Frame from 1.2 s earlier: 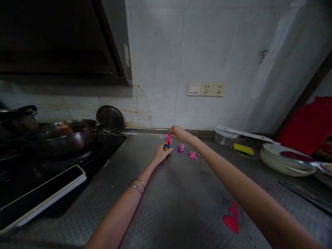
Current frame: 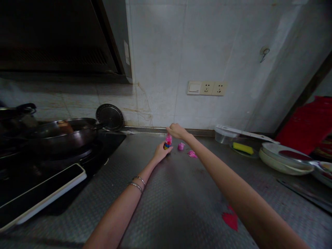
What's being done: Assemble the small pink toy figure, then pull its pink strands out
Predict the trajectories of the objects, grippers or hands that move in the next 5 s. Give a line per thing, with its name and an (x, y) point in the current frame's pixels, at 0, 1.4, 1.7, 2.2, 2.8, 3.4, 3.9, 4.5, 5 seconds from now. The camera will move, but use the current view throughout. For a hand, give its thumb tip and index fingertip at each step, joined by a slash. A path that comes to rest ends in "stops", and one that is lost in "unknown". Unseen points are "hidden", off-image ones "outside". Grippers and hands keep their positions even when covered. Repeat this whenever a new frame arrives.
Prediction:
bunch of pink strands: (192, 154) (192, 153) (191, 153) (191, 149) (169, 133) (169, 136) stops

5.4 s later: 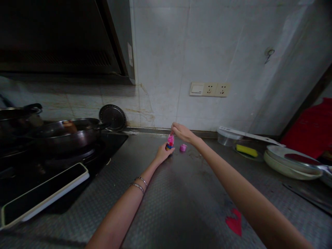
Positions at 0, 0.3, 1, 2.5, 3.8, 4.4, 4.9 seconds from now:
right hand: (173, 127)/(172, 131) (172, 133)/(171, 134) (174, 128)/(172, 133) (180, 145)/(178, 144) (175, 135)/(171, 134) (176, 130)/(174, 135) (182, 148)/(181, 145)

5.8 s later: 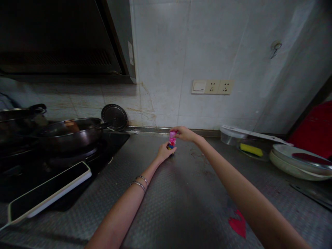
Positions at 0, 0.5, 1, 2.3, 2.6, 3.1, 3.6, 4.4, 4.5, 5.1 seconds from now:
small clear bottle of multicolored bands: (172, 144) (172, 144) (172, 143) (172, 143) (172, 143) (172, 143) (172, 143) (182, 142) (199, 141) (243, 158)
pink toy figure head cap: (173, 135) (172, 135) (173, 135) (172, 136) (172, 136) (173, 135) (172, 135) (184, 132) (201, 132) (248, 146)
left hand: (176, 148)/(173, 146) (176, 149)/(174, 146) (176, 149)/(174, 146) (176, 149)/(174, 146) (176, 149)/(174, 147) (176, 149)/(174, 146) (176, 149)/(173, 146) (178, 154)/(169, 139) (179, 155)/(170, 140) (178, 152)/(172, 142)
right hand: (174, 136)/(169, 133) (174, 137)/(169, 133) (176, 129)/(176, 124) (185, 129)/(178, 129) (186, 128)/(179, 129) (174, 137)/(176, 130) (171, 137)/(176, 131) (181, 140)/(182, 136) (198, 140)/(198, 136) (242, 156)/(241, 151)

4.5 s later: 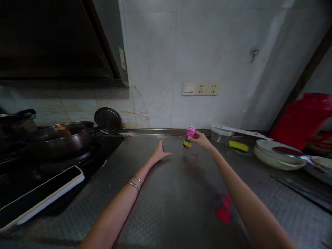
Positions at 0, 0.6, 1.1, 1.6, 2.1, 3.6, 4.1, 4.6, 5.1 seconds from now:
small clear bottle of multicolored bands: (188, 140) (229, 153) (227, 153) (228, 154) (230, 156) (227, 152) (205, 146) (150, 149) (144, 151)
pink toy figure head cap: (191, 131) (232, 143) (229, 142) (235, 145) (235, 145) (230, 144) (205, 137) (150, 140) (142, 143)
left hand: (172, 154)/(163, 140) (171, 152)/(165, 143) (170, 149)/(165, 143) (162, 148)/(163, 148) (167, 165)/(167, 159) (168, 168)/(167, 161) (164, 162)/(164, 156) (147, 143)/(145, 138) (146, 143)/(145, 139)
right hand: (188, 139)/(188, 135) (228, 152)/(228, 147) (228, 152)/(229, 143) unknown

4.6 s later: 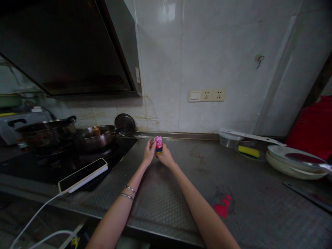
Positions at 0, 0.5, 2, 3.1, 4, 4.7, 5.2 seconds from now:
pink toy figure head cap: (158, 140) (152, 143) stops
left hand: (156, 143)/(154, 139) (155, 143)/(154, 140) (143, 143)/(144, 140) (151, 145)/(149, 138) (146, 141)/(146, 137) (142, 141)/(145, 138) (142, 141)/(144, 138)
right hand: (157, 154)/(159, 145) (152, 156)/(152, 148) stops

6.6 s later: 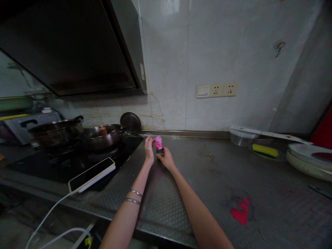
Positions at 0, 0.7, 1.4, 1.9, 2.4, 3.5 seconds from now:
pink toy figure head cap: (158, 140) (158, 140) (149, 137) (153, 143) (154, 144) hidden
bunch of pink strands: hidden hidden (159, 143) (159, 143) (159, 142) (150, 146)
left hand: (150, 140)/(151, 136) (159, 141)/(153, 135) (152, 138)/(151, 135) (155, 145)/(155, 143) (155, 146)/(152, 140) (141, 146)/(142, 144)

